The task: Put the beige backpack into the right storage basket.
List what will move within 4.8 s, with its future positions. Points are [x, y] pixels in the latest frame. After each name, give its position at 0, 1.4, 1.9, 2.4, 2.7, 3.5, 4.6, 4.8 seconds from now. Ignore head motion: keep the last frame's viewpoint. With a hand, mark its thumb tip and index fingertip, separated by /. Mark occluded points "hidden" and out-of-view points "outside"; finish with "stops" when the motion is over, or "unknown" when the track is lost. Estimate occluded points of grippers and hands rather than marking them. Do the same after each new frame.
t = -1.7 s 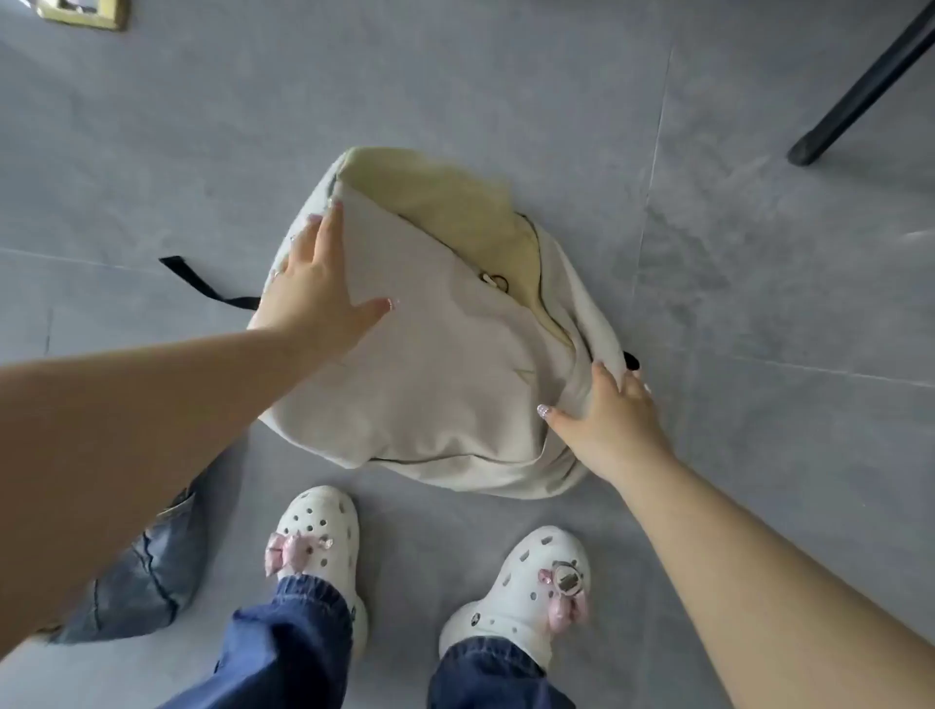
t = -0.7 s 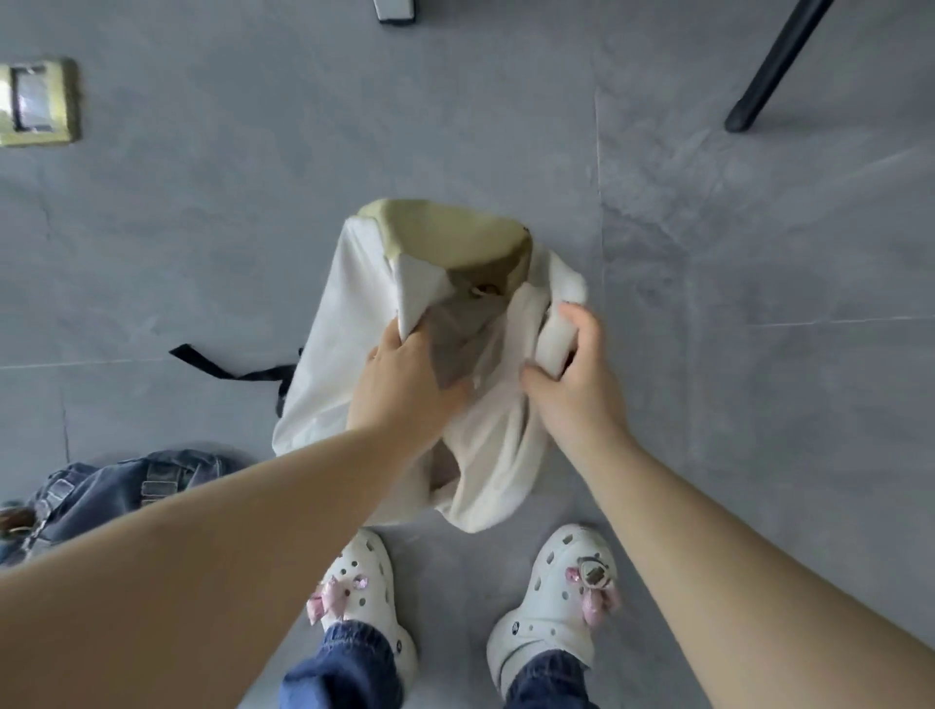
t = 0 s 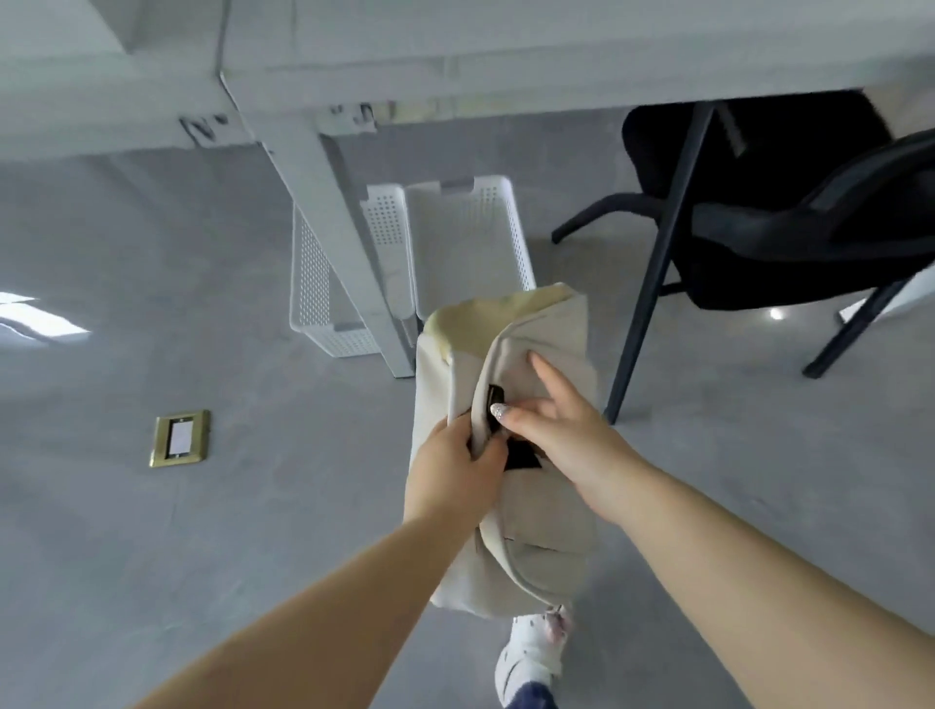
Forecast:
beige and yellow backpack: [500, 446] [491, 203] [495, 245] [499, 242] [493, 247] [474, 242] [450, 243] [443, 246]
left hand: [502, 426]/[509, 441] [477, 85]/[484, 109] [466, 246]/[448, 216] [488, 287]/[479, 244] [474, 318]/[458, 306] [475, 253]/[456, 235] [418, 242]/[419, 225] [420, 240]/[418, 222]
right hand: [494, 403]/[527, 345] [496, 146]/[500, 90] [515, 202]/[508, 183] [515, 217]/[550, 168] [525, 234]/[533, 230] [481, 279]/[476, 251] [499, 298]/[500, 297] [492, 273]/[512, 259]

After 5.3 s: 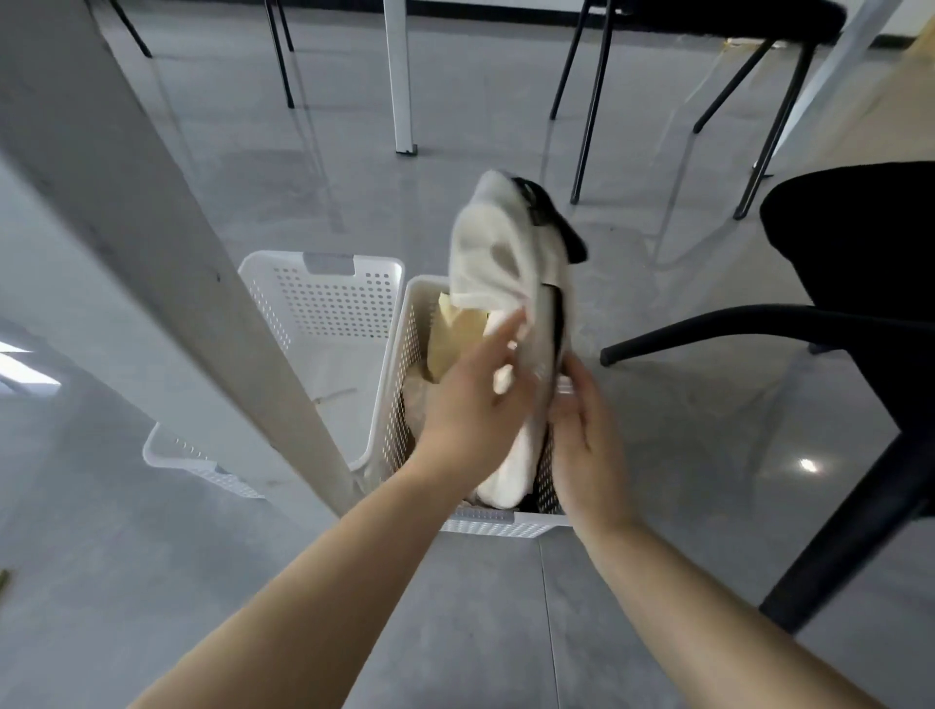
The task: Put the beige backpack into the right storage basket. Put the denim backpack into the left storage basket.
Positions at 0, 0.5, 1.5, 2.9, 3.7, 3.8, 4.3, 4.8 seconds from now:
beige and yellow backpack: [497, 336] [567, 346] hidden hidden hidden hidden hidden [259, 418]
left hand: [534, 367]/[534, 308] [502, 508]/[537, 487] outside unknown
right hand: [561, 382]/[548, 349] [635, 379]/[621, 387] outside outside unknown

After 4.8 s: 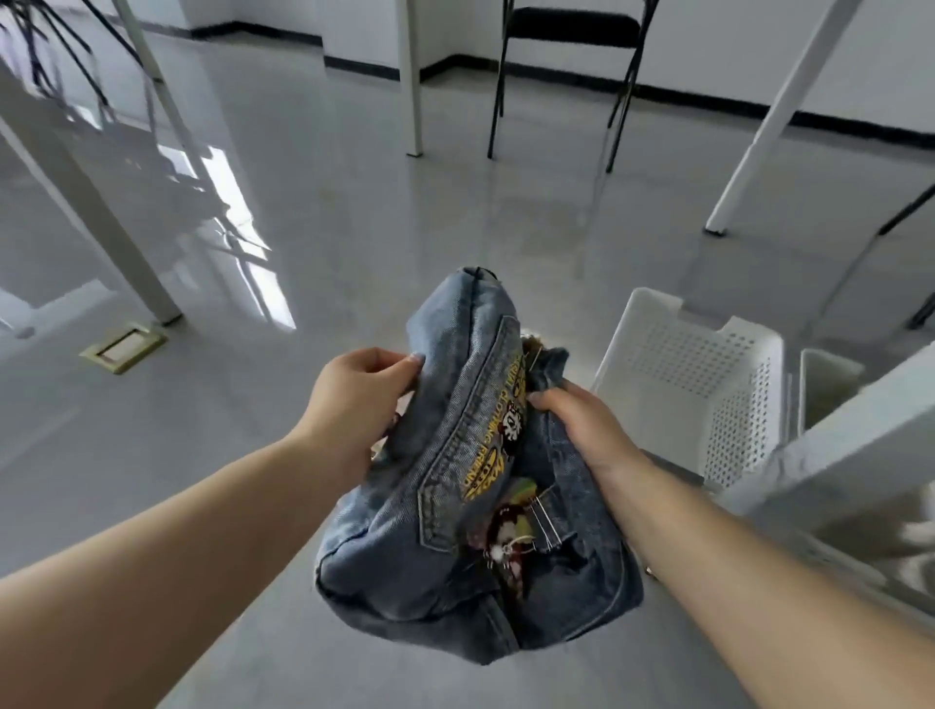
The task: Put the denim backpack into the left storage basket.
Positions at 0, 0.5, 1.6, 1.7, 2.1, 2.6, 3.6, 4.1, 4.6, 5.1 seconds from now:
denim backpack with charms: [479, 475] [481, 293] [661, 422] [641, 419] [581, 400] [588, 435] [607, 455] [547, 489] [518, 465] [500, 458]
left hand: [419, 350]/[424, 371] [510, 208]/[499, 131] [662, 437]/[619, 374] [614, 430]/[597, 368] [567, 461]/[561, 428] [542, 461]/[582, 443] [528, 531]/[526, 513] [567, 463]/[545, 420] [484, 392]/[496, 405] [493, 370]/[489, 401]
right hand: [525, 397]/[519, 398] [556, 230]/[557, 227] [703, 353]/[703, 339] [711, 332]/[709, 314] [678, 344]/[670, 351] [657, 429]/[675, 439] [691, 324]/[665, 324] [554, 404]/[550, 377] [518, 495]/[524, 481] [542, 353]/[552, 378]

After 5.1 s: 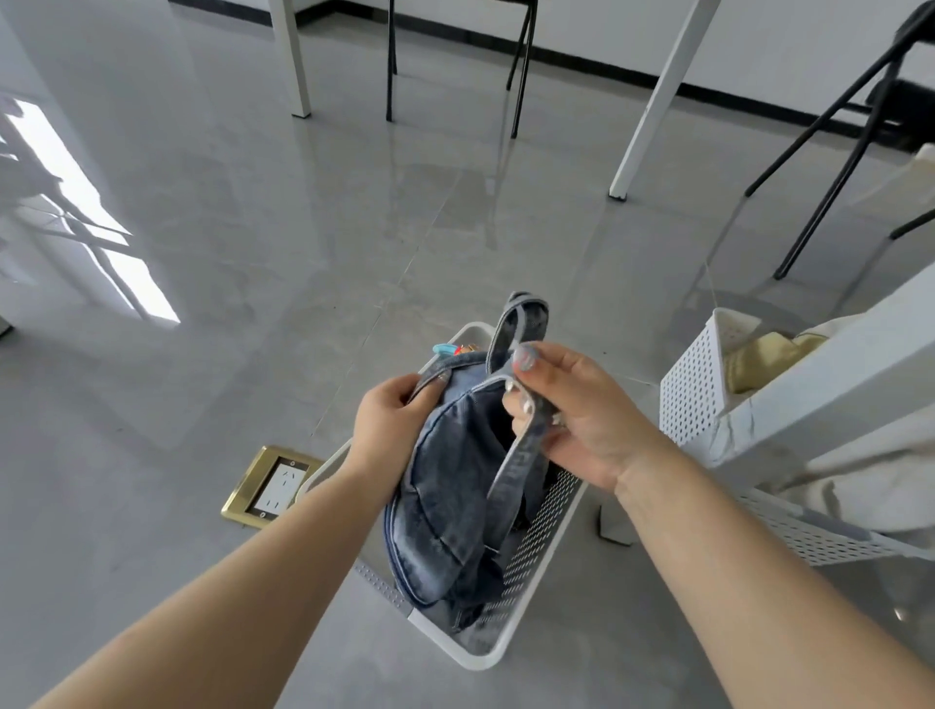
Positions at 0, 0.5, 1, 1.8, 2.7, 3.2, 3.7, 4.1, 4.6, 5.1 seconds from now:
denim backpack with charms: [467, 482] [464, 480] [459, 495] [520, 485] [542, 496] [541, 491] [676, 355] stops
white perforated plastic basket: [460, 497] [460, 497] [460, 497] [460, 497] [460, 497] [466, 473] [506, 412] [531, 381] [613, 358] [626, 368]
left hand: [438, 375]/[436, 409] [419, 370]/[426, 415] [395, 372]/[414, 399] [555, 401]/[571, 413] [528, 470]/[519, 431] [456, 634]/[487, 549] [474, 518]/[491, 478] [451, 431]/[455, 435] [530, 408]/[539, 422] [563, 425]/[560, 433]
right hand: [516, 366]/[528, 393] [504, 431]/[511, 412] [505, 392]/[504, 408] [551, 370]/[529, 402] [613, 422]/[577, 435] [612, 417]/[604, 417] [502, 522]/[489, 456] [546, 469]/[520, 453] [626, 443]/[609, 438] [637, 447]/[629, 437]

